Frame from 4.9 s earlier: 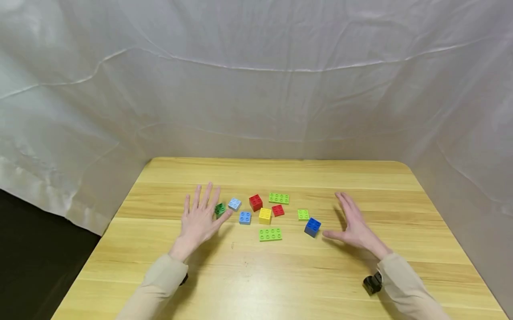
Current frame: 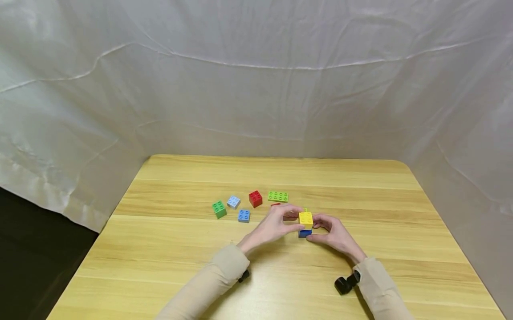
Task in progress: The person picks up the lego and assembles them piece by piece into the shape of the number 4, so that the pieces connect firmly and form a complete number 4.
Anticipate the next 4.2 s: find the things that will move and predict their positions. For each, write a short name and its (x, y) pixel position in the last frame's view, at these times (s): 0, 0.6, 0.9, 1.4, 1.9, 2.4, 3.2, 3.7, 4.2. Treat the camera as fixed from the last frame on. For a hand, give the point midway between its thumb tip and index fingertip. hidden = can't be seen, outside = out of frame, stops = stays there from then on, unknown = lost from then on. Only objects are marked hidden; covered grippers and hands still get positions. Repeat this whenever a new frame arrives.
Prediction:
left hand: (306, 220) (307, 223) (308, 223) (307, 224) (307, 224) (307, 224) (306, 223) (291, 222) (274, 232)

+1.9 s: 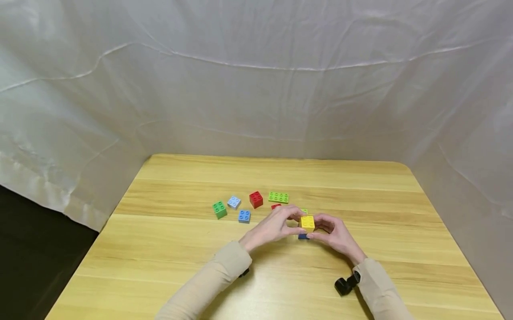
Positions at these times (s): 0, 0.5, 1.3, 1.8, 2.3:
left hand: (308, 225) (307, 225) (307, 225) (292, 223) (275, 233)

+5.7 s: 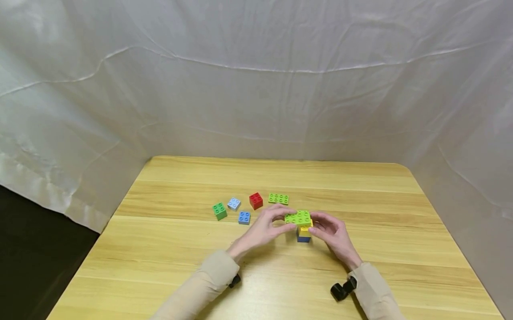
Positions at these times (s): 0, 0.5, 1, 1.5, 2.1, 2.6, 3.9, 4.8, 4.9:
left hand: (297, 220) (301, 221) (301, 222) (301, 224) (301, 224) (301, 224) (301, 225) (292, 212) (290, 210)

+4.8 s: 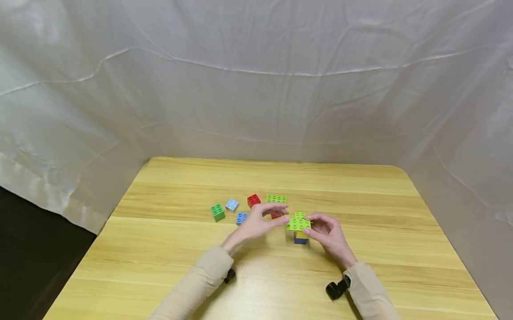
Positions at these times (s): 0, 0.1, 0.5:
left hand: (290, 213) (288, 211) (281, 206)

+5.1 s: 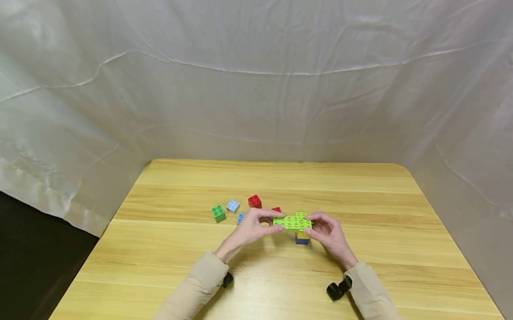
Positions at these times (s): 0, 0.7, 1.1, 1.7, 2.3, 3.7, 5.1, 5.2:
dark blue square brick: (302, 241) (302, 242) (301, 242) (302, 241) (302, 241) (304, 240) (321, 237) (321, 237)
yellow square brick: (303, 236) (303, 235) (302, 235) (303, 236) (303, 236) (305, 235) (323, 231) (323, 231)
long lime green plate: (301, 225) (300, 225) (301, 225) (300, 225) (301, 225) (303, 224) (323, 220) (323, 220)
long lime green plate: (285, 222) (285, 222) (285, 221) (285, 222) (286, 222) (288, 222) (308, 216) (309, 217)
left hand: (286, 223) (292, 223) (296, 223) (296, 223) (296, 224) (291, 222) (280, 212) (280, 212)
right hand: (307, 226) (306, 226) (306, 226) (307, 227) (307, 226) (309, 225) (327, 222) (327, 222)

